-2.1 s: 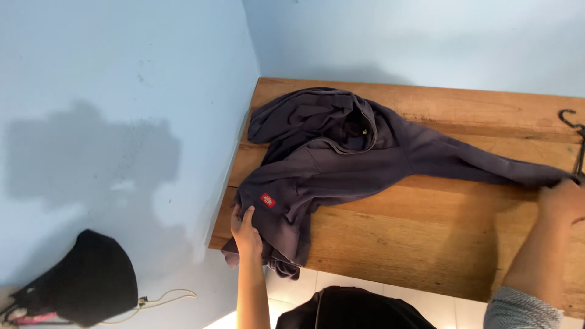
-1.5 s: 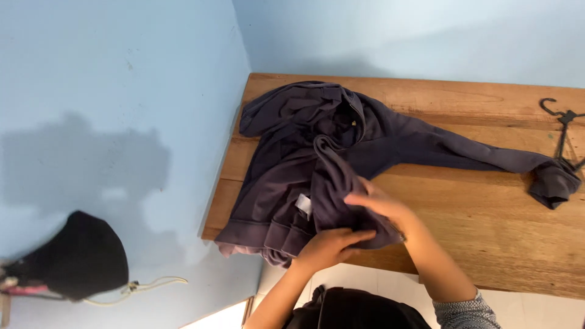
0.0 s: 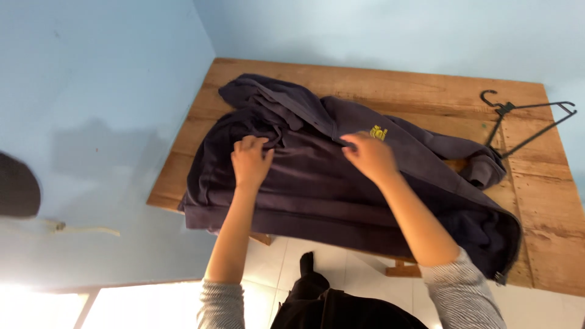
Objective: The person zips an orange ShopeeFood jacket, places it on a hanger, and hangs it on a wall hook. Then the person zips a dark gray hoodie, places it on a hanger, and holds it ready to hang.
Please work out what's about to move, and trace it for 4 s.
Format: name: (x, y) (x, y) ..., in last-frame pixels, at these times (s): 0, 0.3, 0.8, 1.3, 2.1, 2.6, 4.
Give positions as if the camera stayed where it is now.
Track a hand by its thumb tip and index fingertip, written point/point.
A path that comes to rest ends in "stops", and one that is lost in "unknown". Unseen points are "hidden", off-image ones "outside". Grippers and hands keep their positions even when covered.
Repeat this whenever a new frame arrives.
dark gray zip hoodie: (320, 178) (315, 170) (356, 153) (359, 157) (356, 155) (361, 156) (372, 164)
left hand: (270, 151)/(265, 139) (291, 129)/(283, 104) (300, 50)/(306, 42) (318, 103)/(312, 80) (208, 187)/(199, 192) (217, 195)/(212, 203) (255, 208)/(249, 207)
right hand: (345, 150)/(346, 137) (327, 130)/(332, 116) (472, 61)/(471, 57) (413, 121)/(429, 100) (353, 209)/(353, 190) (351, 224)/(354, 203) (520, 250)/(533, 239)

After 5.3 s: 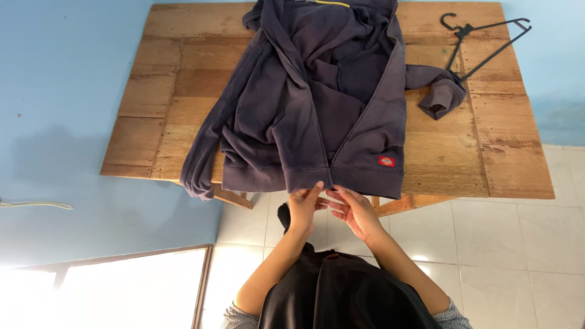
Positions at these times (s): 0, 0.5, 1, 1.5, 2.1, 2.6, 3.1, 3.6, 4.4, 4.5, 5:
left hand: (320, 185)/(323, 194) (310, 180)/(313, 181) (323, 182)/(323, 183) (325, 185)/(323, 184) (327, 191)/(323, 191) (325, 192)/(323, 194) (321, 195)/(319, 193) (322, 198)/(321, 195) (328, 200)/(328, 202) (331, 203)/(327, 207) (328, 176)/(322, 177)
right hand: (344, 190)/(335, 188) (343, 182)/(337, 187) (347, 188)/(345, 192) (341, 192)/(337, 195) (341, 191)/(338, 193) (339, 190)/(337, 192) (333, 209)/(333, 211) (330, 195)/(327, 189) (330, 172)/(334, 172) (331, 172)/(335, 172) (327, 165)/(331, 165)

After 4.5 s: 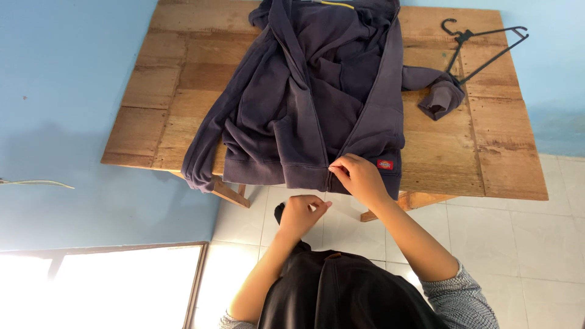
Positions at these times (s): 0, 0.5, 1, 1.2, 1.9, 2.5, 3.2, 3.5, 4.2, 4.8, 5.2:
dark gray zip hoodie: (322, 101) (320, 97) (312, 98) (311, 95) (310, 100) (313, 100) (301, 98) stops
black plastic hanger: (477, 49) (477, 49) (477, 49) (477, 49) (477, 49) (477, 49) (477, 49) (477, 49) (472, 46) (520, 38) (500, 57)
left hand: (329, 200)/(325, 204) (327, 174)/(321, 175) (328, 174)/(311, 174) (333, 133)/(318, 132) (329, 147)/(309, 149) (326, 120)/(318, 124) (349, 88)/(337, 94) (392, 81)/(383, 83) (442, 77)/(428, 74) (456, 48)/(460, 43) (436, 45)/(440, 38)
right hand: (330, 169)/(335, 169) (327, 162)/(331, 162) (329, 117)/(334, 118) (327, 115)/(331, 116) (328, 72)/(334, 73) (329, 71)/(334, 72) (355, 62)/(362, 61) (415, 54)/(421, 54) (462, 72)/(464, 70) (507, 53)/(520, 53) (494, 60)/(499, 60)

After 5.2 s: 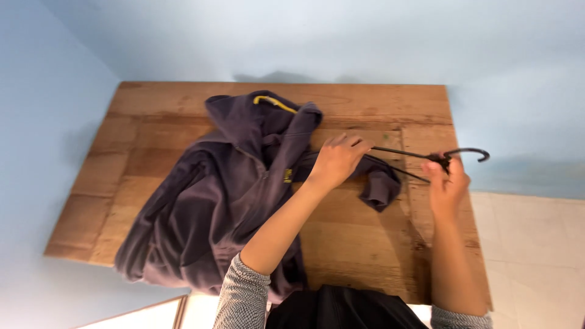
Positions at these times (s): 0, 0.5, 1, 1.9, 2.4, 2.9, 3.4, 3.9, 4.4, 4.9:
dark gray zip hoodie: (233, 201) (247, 200) (244, 187) (238, 179) (249, 181) (247, 184) (247, 186) (249, 181) (250, 180) (231, 195)
black plastic hanger: (430, 166) (371, 118) (271, 76) (266, 108) (264, 117) (240, 117) (240, 117) (240, 117) (257, 119) (230, 134)
left hand: (365, 151)/(368, 145) (246, 135)/(236, 150) (244, 126)/(242, 130) (222, 116)/(222, 118) (253, 128)/(245, 112) (261, 155)/(257, 148) (264, 167)/(253, 164) (266, 180)/(260, 181) (263, 175)/(254, 181) (231, 153)/(222, 147)
right hand: (430, 159)/(436, 158) (413, 125)/(407, 131) (313, 85)/(310, 92) (295, 108)/(300, 110) (285, 121)/(289, 124) (259, 155)/(261, 147) (258, 154)/(261, 150) (273, 130)/(280, 130) (290, 125)/(298, 120) (283, 144)/(291, 137)

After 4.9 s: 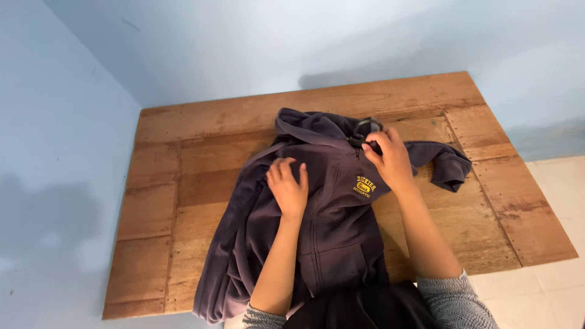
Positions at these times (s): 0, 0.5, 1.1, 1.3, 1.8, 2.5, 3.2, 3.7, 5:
dark gray zip hoodie: (315, 210) (350, 237) (454, 278) (481, 293) outside outside outside outside outside
black plastic hanger: (364, 141) (452, 210) outside outside outside outside outside outside outside
left hand: (304, 165)/(292, 161) (370, 201)/(348, 198) (494, 280)/(504, 271) (522, 310)/(541, 305) outside outside outside outside outside
right hand: (362, 148)/(369, 140) (423, 192)/(428, 186) (551, 284)/(580, 263) (554, 318)/(558, 309) outside outside outside outside outside

